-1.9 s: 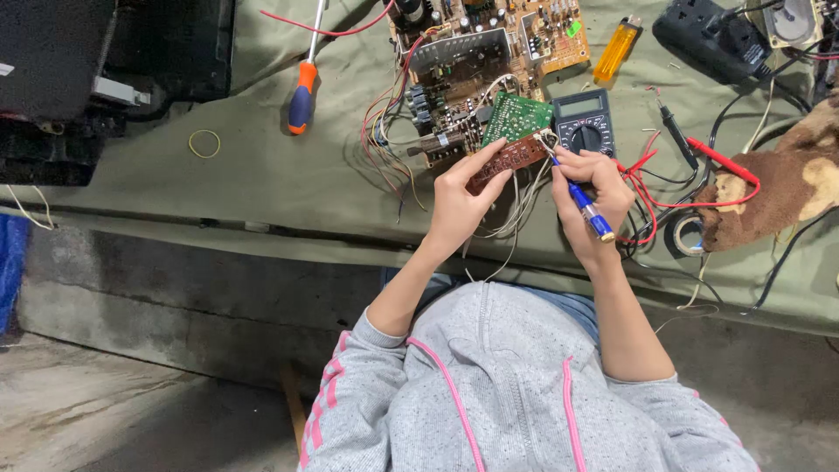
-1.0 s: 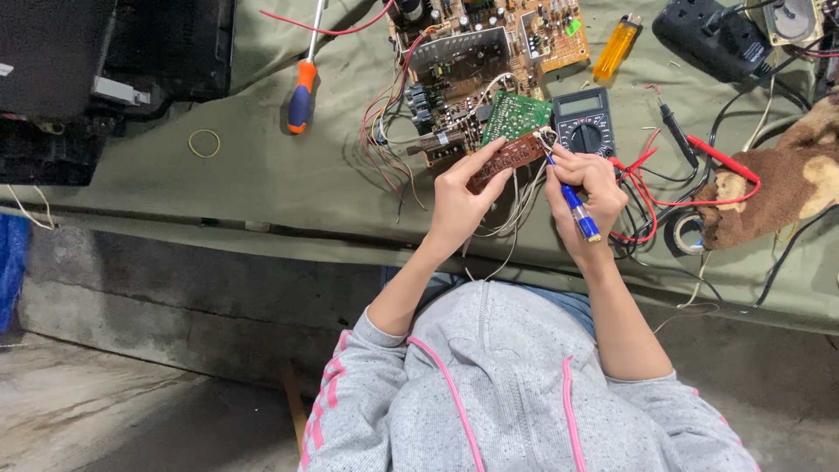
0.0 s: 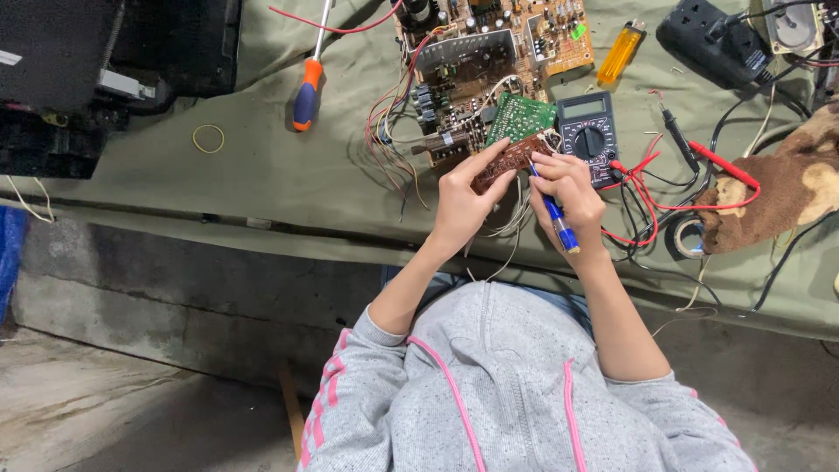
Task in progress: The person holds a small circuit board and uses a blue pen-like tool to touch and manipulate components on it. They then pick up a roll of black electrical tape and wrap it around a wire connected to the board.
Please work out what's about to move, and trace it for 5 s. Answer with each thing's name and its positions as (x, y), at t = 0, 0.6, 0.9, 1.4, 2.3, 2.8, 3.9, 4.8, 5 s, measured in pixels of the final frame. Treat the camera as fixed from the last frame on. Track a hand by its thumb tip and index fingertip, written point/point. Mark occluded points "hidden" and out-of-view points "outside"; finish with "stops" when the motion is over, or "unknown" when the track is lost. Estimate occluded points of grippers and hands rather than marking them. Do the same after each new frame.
blue pen-like tool: (557, 219) (554, 219) (547, 222) (555, 223) (562, 229) (534, 233) (527, 223) stops
right hand: (531, 177)/(536, 182) (532, 176)/(537, 181) (531, 177)/(534, 184) (532, 178)/(536, 185) (545, 181)/(546, 182) (553, 177)/(541, 154) (561, 179)/(530, 158) stops

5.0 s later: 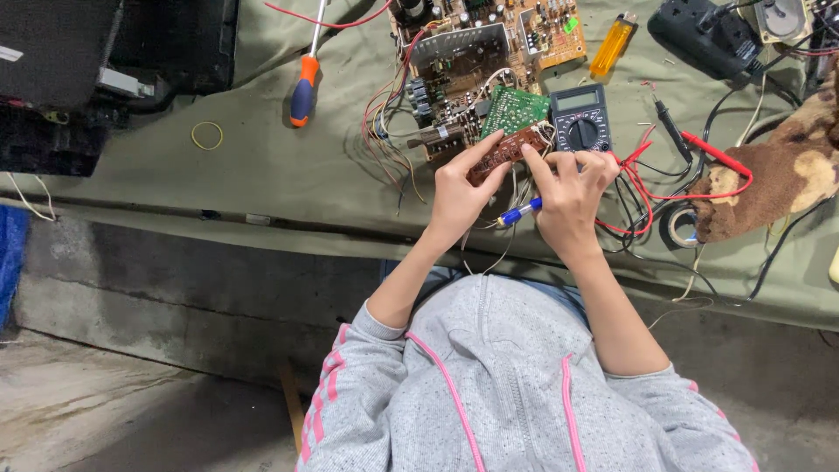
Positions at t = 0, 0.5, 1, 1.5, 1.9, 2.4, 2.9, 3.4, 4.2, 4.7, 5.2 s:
narrow brown circuit board: (507, 152) (508, 152) (515, 151) (519, 158) (526, 153) stops
blue pen-like tool: (522, 211) (527, 220) (569, 238) (565, 229) (573, 196) stops
left hand: (511, 164)/(503, 128) (511, 165)/(503, 127) (502, 167)/(504, 132) (497, 170)/(500, 140) stops
right hand: (559, 171)/(525, 149) (547, 178)/(527, 161) (575, 193)/(568, 166) (560, 189)/(557, 168) (563, 160)/(582, 122) (576, 161)/(579, 130) (579, 159)/(582, 128) (578, 159)/(578, 130) (576, 160)/(578, 129) (575, 160)/(578, 129) (567, 159)/(572, 127)

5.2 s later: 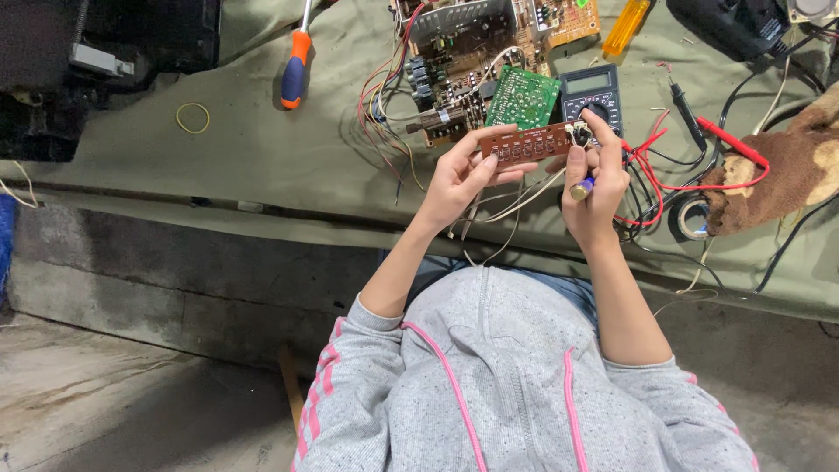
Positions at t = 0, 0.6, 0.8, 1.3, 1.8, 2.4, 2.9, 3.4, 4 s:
right hand: (577, 148)/(584, 113) (566, 153)/(579, 120) (564, 152)/(577, 122) (565, 152)/(574, 124) stops

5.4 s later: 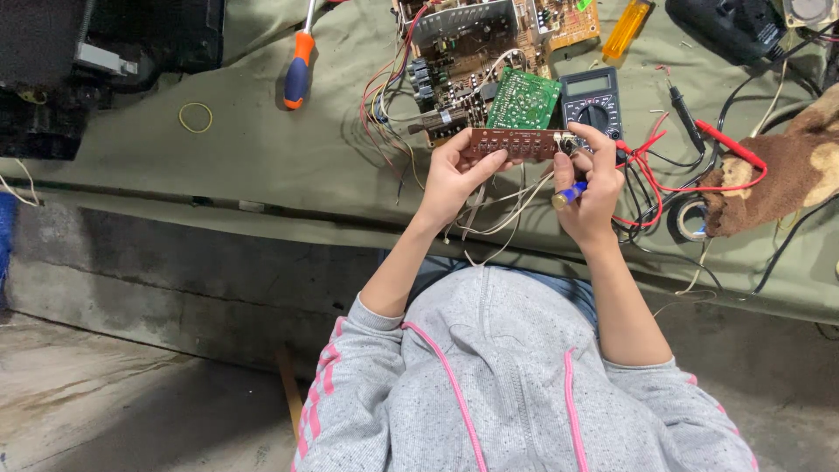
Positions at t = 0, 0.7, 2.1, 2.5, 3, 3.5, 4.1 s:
left hand: (504, 154)/(501, 139) (505, 154)/(502, 135) (508, 159)/(505, 138) (506, 159)/(506, 137) (505, 159)/(505, 136) (508, 156)/(508, 123) (507, 158)/(506, 127)
right hand: (563, 155)/(568, 129) (561, 153)/(566, 126) (550, 155)/(557, 128) (550, 155)/(554, 128) (569, 160)/(559, 133) (541, 162)/(558, 126) (561, 154)/(553, 137)

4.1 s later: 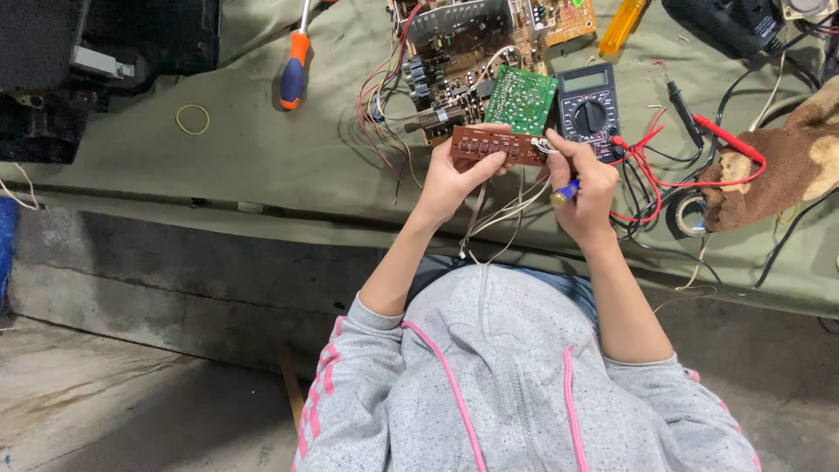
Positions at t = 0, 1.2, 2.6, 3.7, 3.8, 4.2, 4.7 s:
blue pen-like tool: (566, 193) (565, 191) (555, 197) stops
right hand: (557, 151)/(549, 134) (556, 151)/(546, 135) (539, 159)/(535, 141) stops

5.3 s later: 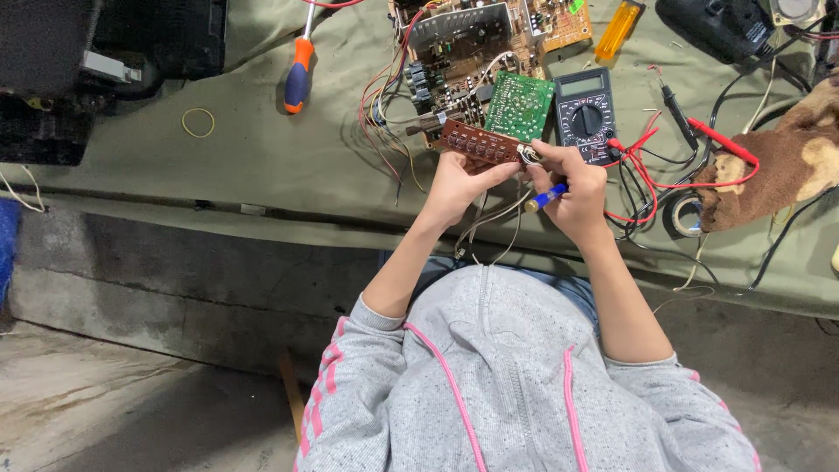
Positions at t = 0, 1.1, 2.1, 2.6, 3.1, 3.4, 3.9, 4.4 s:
narrow brown circuit board: (488, 147) (488, 146) (488, 147) (485, 217) (488, 235) (493, 234) (496, 227) (525, 259)
blue pen-like tool: (548, 197) (548, 196) (564, 191) (596, 257) (613, 270) (631, 243) (634, 223) (634, 207)
left hand: (517, 168)/(513, 148) (516, 167)/(512, 151) (517, 170)/(513, 120) (514, 244)/(511, 201) (527, 249)/(532, 224) (519, 243)/(535, 222) (512, 237)/(534, 213) (519, 244)/(549, 234)
right hand: (530, 163)/(534, 146) (529, 163)/(532, 145) (534, 160)/(531, 148) (553, 214)/(546, 211) (555, 228)/(553, 253) (565, 225)/(561, 254) (567, 215)/(554, 238) (588, 201)/(552, 201)

